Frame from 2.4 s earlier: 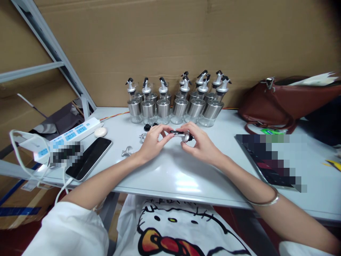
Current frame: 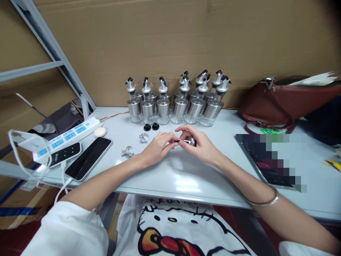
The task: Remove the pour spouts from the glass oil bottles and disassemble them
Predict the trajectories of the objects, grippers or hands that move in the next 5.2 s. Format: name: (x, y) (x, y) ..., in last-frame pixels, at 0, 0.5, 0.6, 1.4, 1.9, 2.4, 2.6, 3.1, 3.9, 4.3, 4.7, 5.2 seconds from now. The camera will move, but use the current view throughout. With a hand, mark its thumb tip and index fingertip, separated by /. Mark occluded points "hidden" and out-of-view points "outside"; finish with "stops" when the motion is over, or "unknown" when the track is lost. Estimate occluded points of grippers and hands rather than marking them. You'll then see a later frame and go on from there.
silver pour spout with black lever: (186, 142) (185, 142) (185, 142) (186, 143) (187, 145) (187, 144) (185, 144) (185, 143) (187, 145) (185, 144) (183, 145) (212, 110)
left hand: (177, 143)/(179, 145) (176, 142)/(179, 142) (176, 142)/(179, 142) (180, 145)/(179, 145) (181, 146)/(178, 148) (181, 146)/(176, 148) (181, 145)/(175, 147) (180, 145)/(174, 147) (182, 141)/(177, 152) (182, 142)/(177, 153) (181, 149)/(172, 154) (119, 152)/(122, 157)
right hand: (180, 142)/(176, 133) (185, 143)/(177, 133) (183, 144)/(176, 134) (185, 140)/(178, 133) (185, 141)/(178, 135) (188, 143)/(180, 135) (185, 145)/(179, 135) (185, 144)/(181, 135) (184, 138)/(180, 134) (181, 139)/(177, 143) (180, 139)/(177, 147) (211, 98)/(200, 109)

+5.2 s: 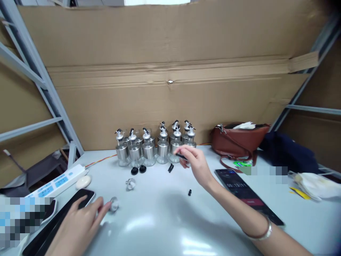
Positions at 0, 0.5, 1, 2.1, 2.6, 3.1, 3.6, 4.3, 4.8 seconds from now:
silver pour spout with black lever: (182, 157) (152, 115) hidden (157, 121) (144, 176) (138, 179) (145, 180) (150, 179) (148, 180)
glass oil bottle with steel sleeve: hidden hidden hidden (149, 160) (149, 219) (149, 213) (148, 213) (149, 217) (150, 212)
left hand: (102, 207)/(106, 212) (93, 220)/(98, 219) (109, 227)/(103, 247) (139, 241)/(123, 201) (159, 239)/(153, 212) (156, 232)/(147, 198) (155, 230)/(147, 196) (156, 238)/(150, 196) (155, 236)/(150, 195)
right hand: (179, 149)/(175, 156) (152, 121)/(149, 122) (150, 133)/(147, 131) (141, 136)/(153, 132) (134, 214)/(146, 196) (142, 192)/(130, 199) (144, 197)/(146, 195) (143, 202)/(132, 200) (141, 206)/(135, 194)

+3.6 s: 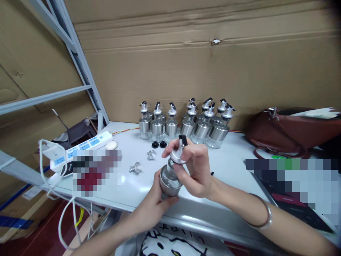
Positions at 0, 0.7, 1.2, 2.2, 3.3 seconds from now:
silver pour spout with black lever: (180, 151) (184, 150) (180, 152) (183, 160) (205, 109)
glass oil bottle with steel sleeve: (170, 181) (171, 184) (172, 181) (175, 185) (190, 138)
left hand: (176, 195)/(169, 167) (177, 201)/(174, 167) (176, 200)/(173, 166) (176, 203)/(177, 171) (179, 208)/(182, 185)
right hand: (176, 166)/(184, 164) (172, 171)/(167, 166) (168, 173)/(169, 161) (173, 176)/(175, 167) (188, 138)/(186, 121)

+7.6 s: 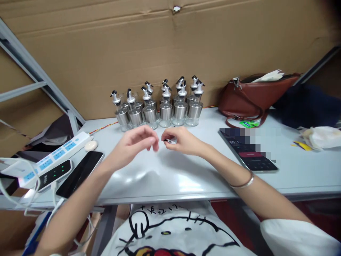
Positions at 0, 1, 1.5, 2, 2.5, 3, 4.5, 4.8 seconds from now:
silver spout body: (170, 141) (168, 146) (167, 140) (165, 144) (163, 148) (167, 151) hidden (161, 131)
round black spout stopper: hidden (145, 133) (145, 133) (145, 133) (145, 133) (145, 133) (145, 133) (155, 133)
right hand: (167, 143)/(163, 144) (167, 149)/(160, 144) (161, 148)/(163, 138) (159, 152)/(155, 136) (158, 157)/(154, 135) (155, 158)/(152, 142) (147, 135)/(144, 131) (155, 135)/(154, 130)

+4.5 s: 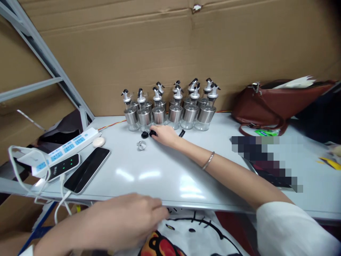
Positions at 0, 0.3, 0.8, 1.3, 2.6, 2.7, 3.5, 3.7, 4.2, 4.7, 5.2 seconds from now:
silver spout body: hidden (170, 133) (169, 147) (171, 146) (173, 140) (172, 139) (168, 141) (168, 146) (165, 150) stops
round black spout stopper: (152, 133) (163, 134) (173, 143) (172, 143) (168, 142) (167, 141) (162, 145) (163, 149) (157, 148) stops
small black spout tip: hidden hidden hidden hidden hidden hidden (176, 140) (176, 142) (172, 153) (172, 153) (170, 155)
left hand: (155, 222)/(159, 226) (178, 156)/(171, 166) (175, 151)/(170, 145) (174, 148)/(170, 145) (167, 139)/(165, 140) (166, 138)/(164, 139) (163, 136)/(168, 138) (163, 137)/(169, 149) (156, 129)/(167, 148) (161, 132)/(165, 148) (161, 135)/(164, 149)
right hand: (154, 135)/(151, 131) (164, 136)/(163, 131) (172, 146)/(172, 141) (171, 148)/(172, 141) (177, 139)/(182, 139) (177, 139)/(180, 138) (178, 141)/(171, 136) (177, 142)/(172, 141) (172, 155)/(168, 152) (172, 156)/(168, 152) (170, 157)/(166, 154)

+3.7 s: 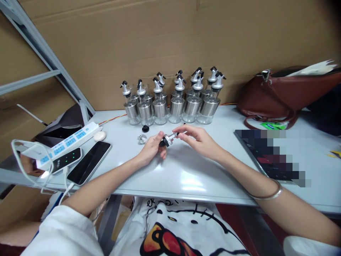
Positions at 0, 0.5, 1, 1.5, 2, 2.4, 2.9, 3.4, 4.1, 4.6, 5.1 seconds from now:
silver spout body: (169, 139) (165, 143) (165, 143) (164, 144) (164, 146) (164, 147) (166, 144) (175, 134) (169, 135) (170, 136) (172, 136)
round black spout stopper: (164, 142) (158, 141) (158, 142) (157, 143) (158, 145) (159, 145) (161, 143) (170, 137) (173, 137) (176, 135) (176, 135)
small black spout tip: (176, 134) (173, 146) (173, 146) (171, 148) (170, 151) hidden hidden hidden hidden hidden hidden
left hand: (163, 129)/(170, 142) (157, 121)/(167, 141) (161, 124)/(166, 141) (161, 128)/(164, 142) (157, 129)/(165, 145) (157, 129)/(166, 146) (160, 127)/(168, 140) (169, 138)/(170, 133) (172, 142)/(165, 128) (170, 139)/(172, 136) (168, 139)/(172, 142)
right hand: (178, 135)/(173, 134) (173, 148)/(169, 145) (172, 149)/(168, 145) (171, 150)/(166, 147) (170, 154)/(168, 151) (167, 156)/(168, 153) (171, 147)/(169, 146) (177, 141)/(173, 135) (174, 139)/(175, 142) (176, 136)/(175, 134) (176, 136)/(176, 136)

